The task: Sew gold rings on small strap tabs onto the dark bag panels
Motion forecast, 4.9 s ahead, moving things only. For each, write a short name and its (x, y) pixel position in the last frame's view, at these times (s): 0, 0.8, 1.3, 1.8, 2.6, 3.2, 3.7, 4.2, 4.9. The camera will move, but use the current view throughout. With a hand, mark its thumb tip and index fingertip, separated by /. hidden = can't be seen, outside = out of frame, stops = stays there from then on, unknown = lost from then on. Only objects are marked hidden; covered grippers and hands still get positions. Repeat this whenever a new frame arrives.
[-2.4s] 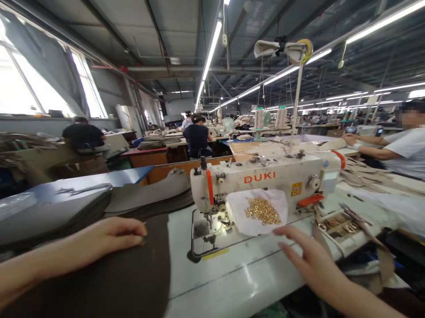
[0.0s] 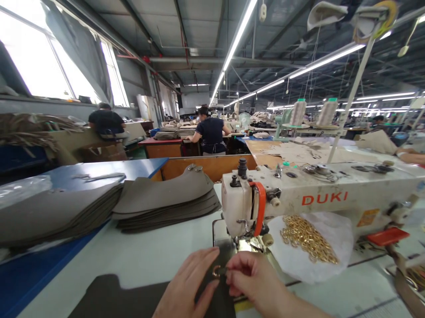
dark bag panel: (156, 299) (152, 304) (153, 303) (155, 306) outside outside outside (181, 303) (174, 306)
gold ring with strap tab: (218, 271) (220, 277) (221, 277) (222, 278) (242, 275) (242, 269) hidden hidden hidden
left hand: (208, 282)/(219, 259) (216, 280)/(221, 285) (217, 283)/(222, 286) (218, 285)/(222, 282) (236, 279)/(243, 284) (239, 272)/(242, 281) (238, 272)/(243, 281) (239, 271)/(244, 278) (241, 271)/(246, 278)
right hand: (221, 276)/(226, 279) (230, 278)/(225, 284) (230, 281)/(227, 287) (234, 284)/(232, 292) (244, 275)/(246, 278) (244, 271)/(247, 279) outside outside/(244, 317) outside/(241, 313)

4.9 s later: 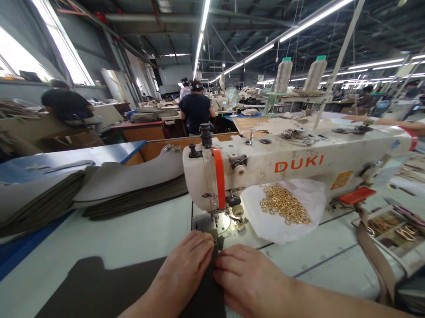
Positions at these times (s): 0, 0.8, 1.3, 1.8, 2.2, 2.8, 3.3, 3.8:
dark bag panel: (136, 288) (135, 284) (154, 256) (151, 258) (146, 271) (147, 267) (152, 260) (153, 256)
left hand: (212, 245)/(219, 250) (211, 240)/(218, 244) (212, 221)/(217, 223) (213, 219)/(217, 222) (212, 222)/(218, 225) (204, 236)/(218, 229) stops
right hand: (219, 295)/(214, 280) (223, 264)/(217, 257) (225, 240)/(222, 240) (224, 239)/(221, 238) (224, 240)/(221, 239) (223, 249)/(221, 246) (222, 246)/(221, 244) (221, 244)/(220, 243)

